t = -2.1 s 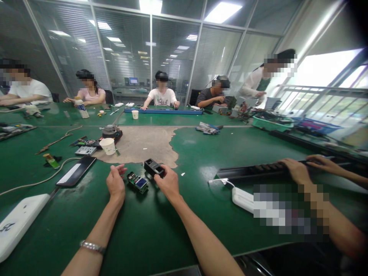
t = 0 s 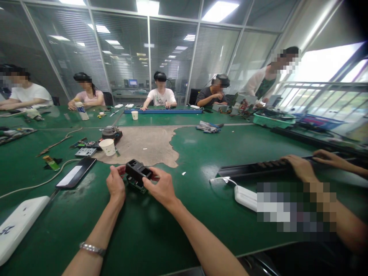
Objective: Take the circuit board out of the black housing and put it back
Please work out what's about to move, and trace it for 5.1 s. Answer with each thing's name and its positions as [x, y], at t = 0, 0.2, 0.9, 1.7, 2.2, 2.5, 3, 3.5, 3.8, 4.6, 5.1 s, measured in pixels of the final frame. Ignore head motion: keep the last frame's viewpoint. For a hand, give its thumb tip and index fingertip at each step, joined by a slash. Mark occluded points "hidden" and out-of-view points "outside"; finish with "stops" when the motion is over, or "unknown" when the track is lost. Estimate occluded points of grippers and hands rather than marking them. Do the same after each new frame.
black plastic housing: [139, 172] [151, 166] [155, 172] [136, 180] [136, 182] [137, 182] [155, 166] [154, 174] [153, 171] [135, 176] [135, 182]
right hand: [146, 179]/[147, 169] [155, 172]/[156, 165] [160, 176]/[161, 171] [140, 188]/[143, 176] [134, 194]/[140, 185] [135, 191]/[140, 186] [157, 172]/[158, 171] [152, 184]/[160, 174] [155, 177]/[156, 170] [134, 189]/[139, 176] [134, 194]/[140, 176]

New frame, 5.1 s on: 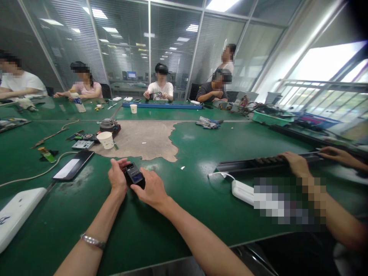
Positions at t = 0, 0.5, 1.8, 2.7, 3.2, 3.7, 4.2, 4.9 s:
black plastic housing: [134, 175] [153, 162] [133, 173] [134, 176] [153, 164] [153, 169] [156, 164] [135, 171]
left hand: [112, 160]/[126, 160] [108, 160]/[124, 161] [100, 166]/[118, 164] [106, 162]/[124, 161] [106, 163]/[122, 162] [112, 163]/[125, 162] [116, 159]/[129, 159] [111, 159]/[119, 158]
right hand: [133, 187]/[139, 169] [153, 168]/[155, 159] [134, 180]/[137, 168] [135, 185]/[137, 171] [156, 171]/[156, 160] [152, 178]/[158, 160] [156, 173]/[158, 159] [134, 180]/[137, 166]

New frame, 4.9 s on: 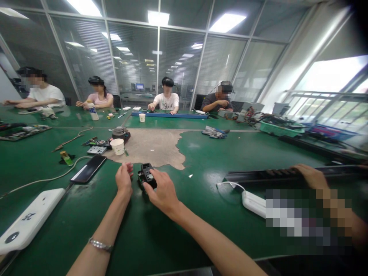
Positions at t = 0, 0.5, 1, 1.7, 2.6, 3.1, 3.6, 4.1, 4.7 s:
black plastic housing: [148, 176] [145, 175] [145, 181] [163, 174] [149, 174] [147, 180] [147, 173] [163, 174] [151, 171]
left hand: [125, 164]/[131, 164] [136, 179]/[138, 175] [134, 180]/[137, 176] [136, 178]/[138, 177] [137, 174]/[138, 175] [135, 176]/[137, 173] [137, 172]/[137, 174] stops
right hand: [147, 184]/[150, 171] [145, 183]/[149, 171] [144, 191]/[149, 177] [166, 181]/[169, 173] [149, 182]/[152, 177] [145, 188]/[153, 179] [151, 183]/[152, 178] [164, 183]/[170, 178] [155, 179]/[157, 175]

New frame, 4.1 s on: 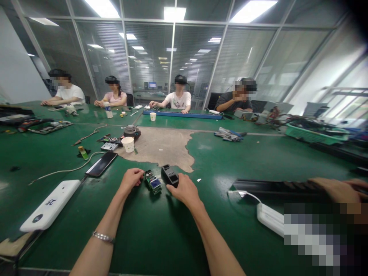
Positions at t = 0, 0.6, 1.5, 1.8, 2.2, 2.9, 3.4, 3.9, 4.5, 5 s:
black plastic housing: [170, 176] [158, 172] [156, 180] [157, 181] [167, 170] [176, 176] [175, 175] [163, 177] stops
left hand: [145, 171]/[145, 174] [147, 173]/[146, 175] [149, 172]/[149, 175] [152, 172]/[151, 175] [152, 175]/[151, 173] [153, 182]/[155, 170] [155, 180]/[156, 174] stops
right hand: [170, 185]/[177, 181] [161, 180]/[163, 176] [158, 189]/[163, 184] [158, 192]/[163, 184] [169, 181]/[171, 174] [177, 184]/[182, 178] [176, 182]/[179, 176] [165, 185]/[167, 177] [164, 184]/[168, 179] [163, 185]/[166, 180]

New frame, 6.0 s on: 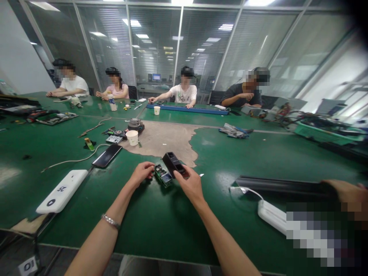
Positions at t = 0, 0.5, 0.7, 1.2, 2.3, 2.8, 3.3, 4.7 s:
black plastic housing: [175, 166] [177, 172] [177, 173] [179, 172] [165, 175] [165, 174] [179, 171] [164, 172]
right hand: [177, 172]/[179, 167] [178, 180]/[182, 171] [179, 180]/[182, 174] [181, 180]/[185, 172] [166, 185]/[170, 171] [167, 184]/[169, 178] [181, 177]/[184, 171] [166, 181]/[170, 171]

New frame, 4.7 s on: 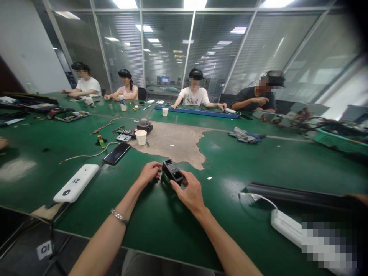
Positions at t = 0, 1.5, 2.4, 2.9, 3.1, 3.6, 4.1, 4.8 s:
black plastic housing: [173, 172] [173, 176] [189, 173] [176, 171] [174, 174] [175, 173] [173, 177] [187, 164]
left hand: [159, 169]/[163, 166] [161, 169]/[165, 165] [162, 170]/[165, 166] [163, 170]/[165, 167] [163, 170]/[165, 168] [164, 163]/[164, 165] [166, 165]/[164, 167] [163, 163]/[164, 166]
right hand: [175, 181]/[178, 171] [174, 184]/[178, 176] [192, 179]/[194, 175] [178, 180]/[181, 172] [175, 183]/[180, 172] [177, 184]/[179, 172] [173, 187]/[178, 175] [186, 173]/[190, 164]

